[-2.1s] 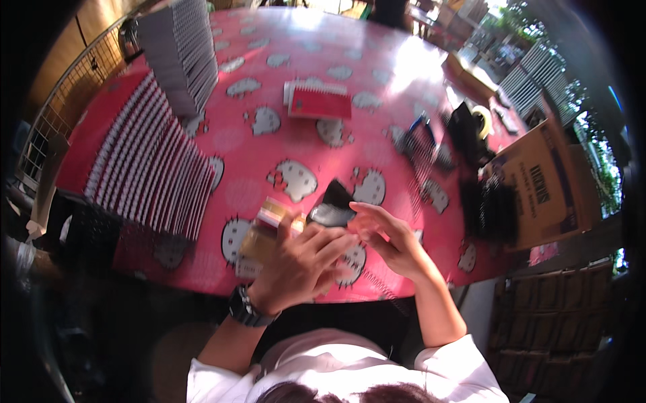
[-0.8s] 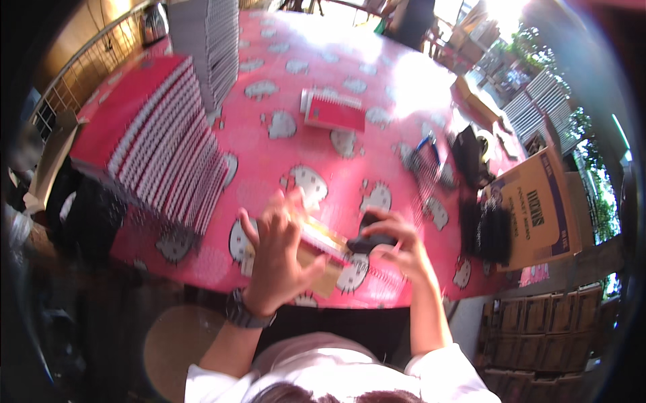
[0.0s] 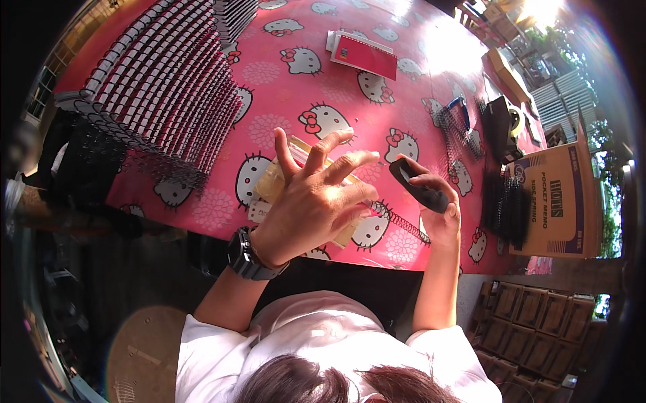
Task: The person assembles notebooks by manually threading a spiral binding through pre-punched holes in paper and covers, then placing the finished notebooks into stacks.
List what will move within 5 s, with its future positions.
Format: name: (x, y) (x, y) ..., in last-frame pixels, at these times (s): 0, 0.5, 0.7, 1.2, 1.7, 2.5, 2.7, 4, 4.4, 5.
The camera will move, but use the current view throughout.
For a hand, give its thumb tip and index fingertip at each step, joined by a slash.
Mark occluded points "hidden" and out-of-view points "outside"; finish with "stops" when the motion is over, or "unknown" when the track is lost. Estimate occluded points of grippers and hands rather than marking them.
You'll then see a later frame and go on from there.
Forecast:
black curved rubber pad: (418, 185) (411, 195) (405, 196) (386, 197) (369, 169) (346, 154) (337, 154) (376, 143) stops
wooden slotted notebook holder: (308, 196) (316, 198) (317, 198) (327, 200) (321, 201) (320, 204) (313, 204) (342, 221) stops
red pocket notebook: (321, 175) (325, 179) (326, 179) (325, 176) (326, 177) (330, 179) (329, 180) (356, 185) (346, 174) (341, 175)
black spiral coil: (400, 222) (400, 226) (396, 227) (401, 237) (383, 211) (351, 187) (344, 183) (359, 175) (349, 166) (346, 165)
left hand: (365, 210)/(371, 203) (364, 209)/(371, 199) (365, 211)/(373, 203) (330, 189)/(296, 117) (333, 191)/(292, 133) (308, 173)/(296, 136) (286, 165)/(290, 142) (337, 173)/(340, 161) (339, 172)/(341, 158) (332, 172)/(341, 162)
right hand: (454, 211)/(409, 177) (444, 219)/(402, 188) (439, 221)/(396, 188) (403, 229)/(383, 189) (377, 193)/(364, 168) (351, 178)/(346, 152) (344, 180)/(331, 151) (353, 181)/(351, 157) (354, 177)/(351, 164) (342, 176)/(351, 168)

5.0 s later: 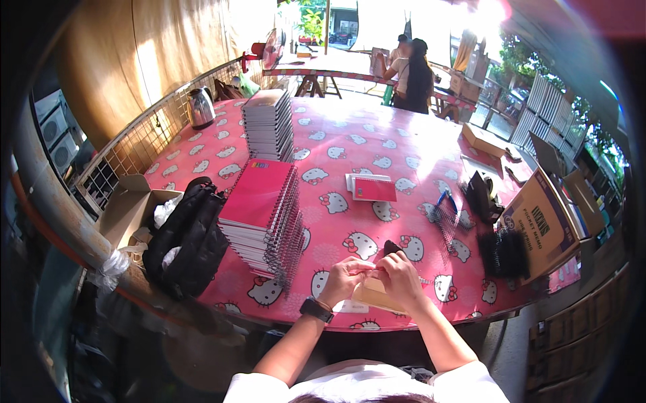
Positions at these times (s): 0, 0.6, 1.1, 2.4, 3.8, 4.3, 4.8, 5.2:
red pocket notebook: (374, 274) (378, 277) (378, 281) (388, 266) (255, 190) stops
black spiral coil: (376, 268) (376, 273) (374, 277) (390, 267) (275, 198) stops
left hand: (369, 273)/(373, 266) (367, 274)/(365, 269) (370, 276)/(365, 274) (377, 267)/(378, 260) (218, 198)/(205, 188) (201, 224)/(201, 206) (373, 209)/(377, 197) (369, 188)/(368, 184)
right hand: (375, 273)/(380, 267) (373, 274)/(377, 267) (374, 279)/(375, 272) (380, 275)/(391, 259) (276, 156)/(274, 148) (287, 162)/(284, 149) (406, 211)/(404, 206) (401, 213)/(399, 208)

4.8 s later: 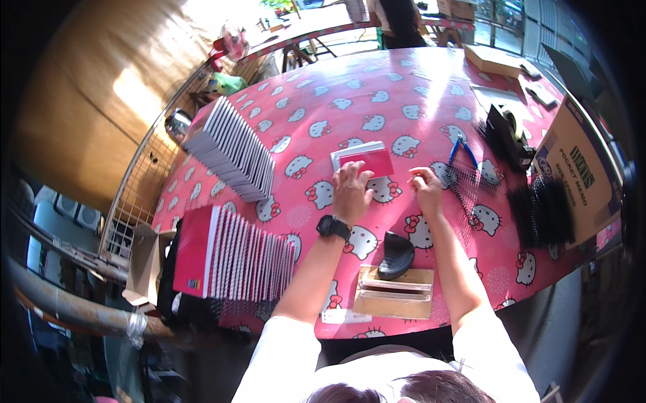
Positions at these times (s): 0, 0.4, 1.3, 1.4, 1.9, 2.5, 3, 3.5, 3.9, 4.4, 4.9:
wooden slotted notebook holder: (394, 292) (394, 292) (394, 292) (394, 292) (394, 292) (394, 292) (394, 292) (394, 292) (394, 292) (376, 283) (370, 287)
red pocket notebook: (367, 163) (363, 151) (371, 153) (371, 151) (368, 151) (400, 250) (410, 285) (371, 281) (373, 282) (373, 277) (367, 279)
black spiral coil: hidden hidden hidden hidden hidden hidden hidden hidden (475, 211) (472, 206) (431, 281)
left hand: (369, 190)/(369, 175) (362, 163)/(361, 157) (364, 164)/(367, 157) (367, 166)/(367, 157) (359, 162)/(354, 151) (392, 278)/(402, 268) (375, 286)/(370, 266) (351, 266)/(347, 249) (348, 265)/(346, 248) (342, 258)/(337, 237) (396, 283)/(402, 276)
right hand: (413, 178)/(410, 172) (408, 182)/(404, 176) (377, 179)/(382, 156) (377, 179)/(381, 155) (362, 177)/(381, 146) (422, 253)/(416, 234) (432, 293)/(435, 278) (394, 276)/(386, 270) (458, 193)/(465, 186) (479, 195)/(475, 177) (424, 287)/(418, 273)

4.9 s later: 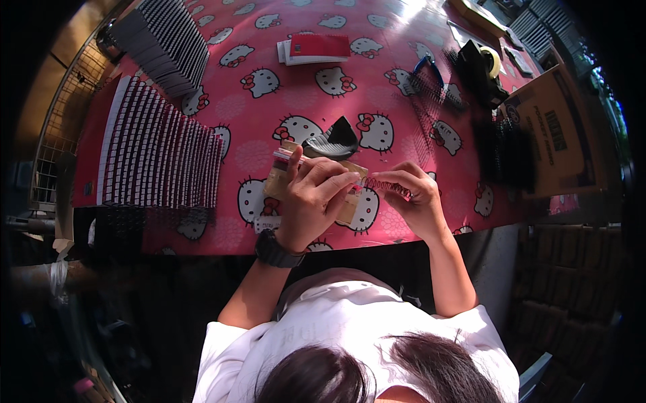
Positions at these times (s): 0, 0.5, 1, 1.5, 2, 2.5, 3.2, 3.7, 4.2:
black curved rubber pad: (334, 140) (334, 140) (339, 141) (384, 159) (378, 192) (361, 179) (341, 172) (341, 151) (345, 150)
black spiral coil: (391, 187) (388, 194) (386, 218) (382, 209) (382, 209) (387, 212) (379, 209) (364, 198) (361, 194)
left hand: (349, 185)/(358, 176) (352, 189)/(360, 177) (363, 206)/(363, 193) (362, 209)/(365, 178) (326, 186)/(277, 139) (324, 183)/(280, 143) (319, 183)/(309, 149) (313, 183)/(294, 142) (303, 174)/(297, 147)
right hand: (381, 194)/(377, 175) (382, 201)/(373, 175) (346, 157)/(347, 126) (400, 171)/(380, 152) (397, 201)/(372, 176) (377, 188)/(356, 168) (364, 177)/(345, 161) (361, 152)/(355, 140) (369, 153)/(370, 132)

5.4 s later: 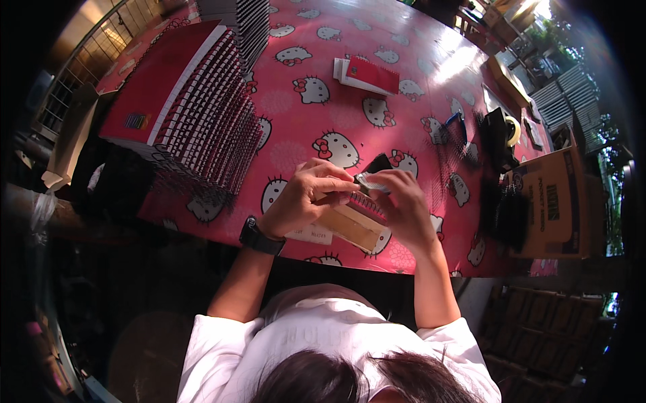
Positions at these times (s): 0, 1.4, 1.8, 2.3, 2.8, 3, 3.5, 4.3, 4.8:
black curved rubber pad: (373, 173) (372, 182) (371, 188) (379, 183) (378, 181) (377, 182) (376, 199) (374, 194) (364, 183)
wooden slotted notebook holder: (351, 222) (340, 229) (344, 228) (348, 219) (348, 222) (348, 223) (351, 227) (345, 224) (345, 226)
red pocket notebook: (358, 201) (351, 216) (351, 214) (350, 211) (349, 215) (349, 214) (350, 215) (343, 206) (357, 212)
black spiral coil: (371, 205) (366, 247) (371, 237) (360, 225) (358, 227) (357, 226) (374, 236) (373, 223) (374, 222)
left hand: (344, 202)/(355, 187) (327, 187)/(331, 171) (336, 203)/(337, 177) (330, 205)/(330, 190) (329, 206)/(325, 190) (329, 208)/(329, 192) (337, 199)/(333, 191) (322, 188)/(324, 156) (328, 195)/(330, 174)
right hand: (377, 192)/(375, 179) (384, 181)/(375, 168) (358, 214)/(364, 169) (363, 206)/(380, 168) (356, 201)/(373, 169) (358, 204)/(371, 168) (356, 230)/(366, 180) (362, 230)/(364, 187) (362, 206)/(361, 182)

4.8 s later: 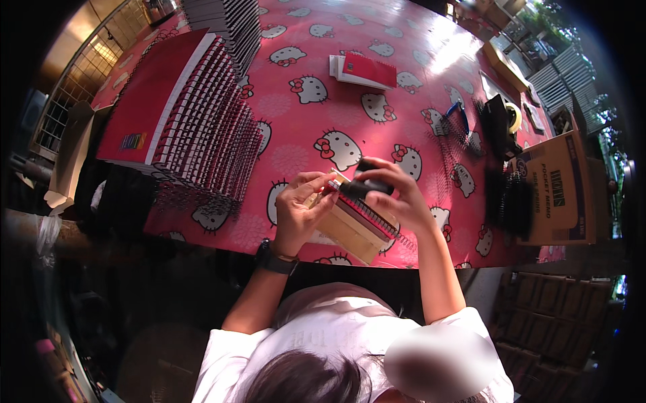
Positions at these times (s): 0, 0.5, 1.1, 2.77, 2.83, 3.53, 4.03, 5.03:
black curved rubber pad: (367, 181) (379, 171) stops
red pocket notebook: (362, 211) (371, 209) (374, 218) (159, 99) stops
black spiral coil: (380, 220) (375, 198) (382, 203) (188, 99) stops
left hand: (332, 195)/(332, 174) (354, 195)/(354, 181) (370, 205)/(367, 196) (240, 324)/(265, 292) (265, 295)/(285, 268) (299, 192)/(302, 180) (305, 195)/(305, 182) (307, 196)/(305, 182)
right hand: (367, 205)/(364, 180) (367, 207)/(369, 183) (368, 205)/(379, 197) (356, 88)/(353, 74) (355, 87)/(354, 74) (358, 79)/(357, 75) (356, 81)/(357, 73) (359, 82)/(350, 66)

